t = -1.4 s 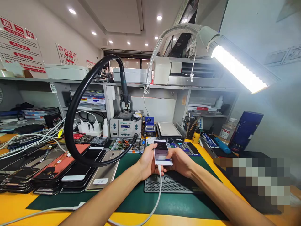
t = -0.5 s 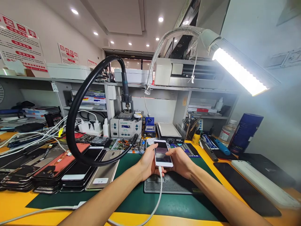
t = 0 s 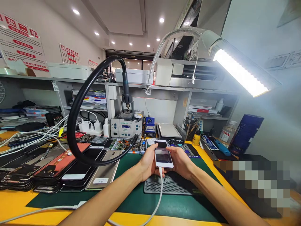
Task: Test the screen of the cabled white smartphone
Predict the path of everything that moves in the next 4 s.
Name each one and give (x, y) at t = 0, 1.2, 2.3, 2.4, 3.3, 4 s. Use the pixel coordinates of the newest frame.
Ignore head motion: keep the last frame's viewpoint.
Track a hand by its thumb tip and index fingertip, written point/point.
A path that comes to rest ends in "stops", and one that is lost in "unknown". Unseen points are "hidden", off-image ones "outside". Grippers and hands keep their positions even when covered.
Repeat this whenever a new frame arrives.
left hand: (158, 145)/(170, 157) (161, 150)/(166, 157) (161, 151)/(165, 157) stops
right hand: (164, 148)/(160, 154) (166, 160)/(164, 152) (167, 160)/(163, 151) (167, 160)/(163, 151) (171, 158)/(163, 148) (170, 159)/(165, 150)

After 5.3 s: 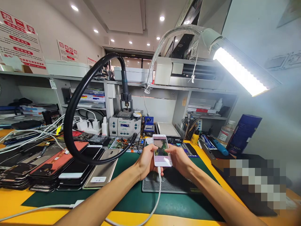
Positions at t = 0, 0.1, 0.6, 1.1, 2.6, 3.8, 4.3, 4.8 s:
left hand: (159, 147)/(167, 151) (159, 147)/(167, 151) (157, 146)/(168, 151) (157, 145)/(168, 152) (157, 144)/(168, 152) (157, 143)/(168, 150) (157, 145)/(167, 155) (166, 155)/(165, 152)
right hand: (165, 151)/(162, 148) (166, 156)/(161, 149) (167, 159)/(161, 149) (166, 157)/(160, 148) (166, 159)/(160, 149) (164, 150)/(159, 147) (163, 146)/(159, 149) (164, 146)/(156, 148)

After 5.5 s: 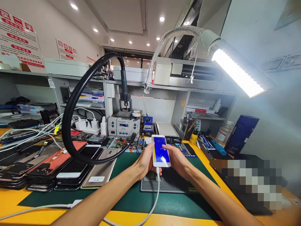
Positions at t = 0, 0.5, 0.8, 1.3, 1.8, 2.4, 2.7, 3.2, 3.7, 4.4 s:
left hand: (155, 143)/(166, 154) (157, 146)/(166, 152) (156, 143)/(165, 154) (158, 146)/(166, 153) (165, 156)/(164, 153) (164, 155)/(164, 154) (158, 145)/(166, 154) (162, 153)/(164, 153) (165, 153)/(164, 153) (155, 141)/(166, 150)
right hand: (161, 145)/(157, 149) (160, 147)/(157, 147) (160, 148)/(157, 148) (159, 150)/(156, 147) (162, 145)/(156, 148) (162, 147)/(157, 149) (160, 156)/(157, 148) (160, 151)/(157, 148) (164, 143)/(157, 147) (158, 151)/(158, 150)

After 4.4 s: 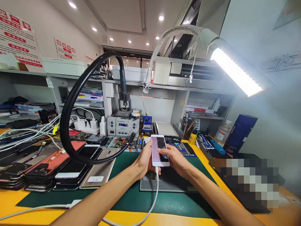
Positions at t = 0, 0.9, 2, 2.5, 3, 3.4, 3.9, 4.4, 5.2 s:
left hand: (154, 141)/(166, 150) (157, 145)/(164, 156) (164, 157)/(165, 152) (155, 147)/(165, 153) (162, 146)/(164, 153) (155, 142)/(165, 152) (162, 150)/(163, 152) (155, 140)/(166, 150) (160, 151)/(164, 154)
right hand: (157, 150)/(158, 150) (163, 145)/(157, 148) (160, 149)/(157, 147) (163, 143)/(155, 145) (163, 144)/(156, 147) (163, 144)/(156, 148) (162, 146)/(157, 148) (159, 151)/(158, 149) (162, 150)/(158, 148)

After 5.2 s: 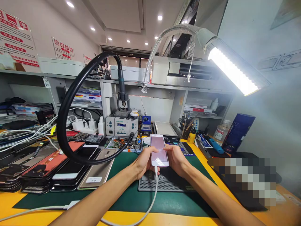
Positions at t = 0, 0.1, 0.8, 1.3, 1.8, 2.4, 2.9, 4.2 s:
left hand: (159, 151)/(162, 153) (156, 150)/(162, 155) (158, 151)/(162, 154) (166, 156)/(165, 152) (159, 153)/(161, 153) (160, 153)/(161, 154) (162, 155)/(162, 152) (156, 152)/(161, 154)
right hand: (160, 149)/(157, 148) (162, 146)/(156, 147) (162, 144)/(154, 145) (160, 149)/(155, 147) (160, 145)/(153, 147) (162, 144)/(155, 148) (160, 145)/(154, 149) (156, 147)/(156, 148)

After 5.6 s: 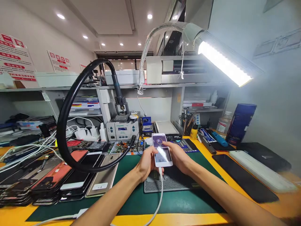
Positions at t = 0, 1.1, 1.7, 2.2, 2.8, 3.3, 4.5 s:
left hand: (157, 151)/(164, 153) (156, 142)/(167, 149) (156, 139)/(169, 150) (155, 138)/(169, 148) stops
right hand: (162, 142)/(159, 146) (164, 141)/(158, 146) (166, 139)/(160, 145) (164, 140)/(157, 146) (165, 152)/(159, 146) (162, 150)/(157, 144) (162, 149)/(157, 145)

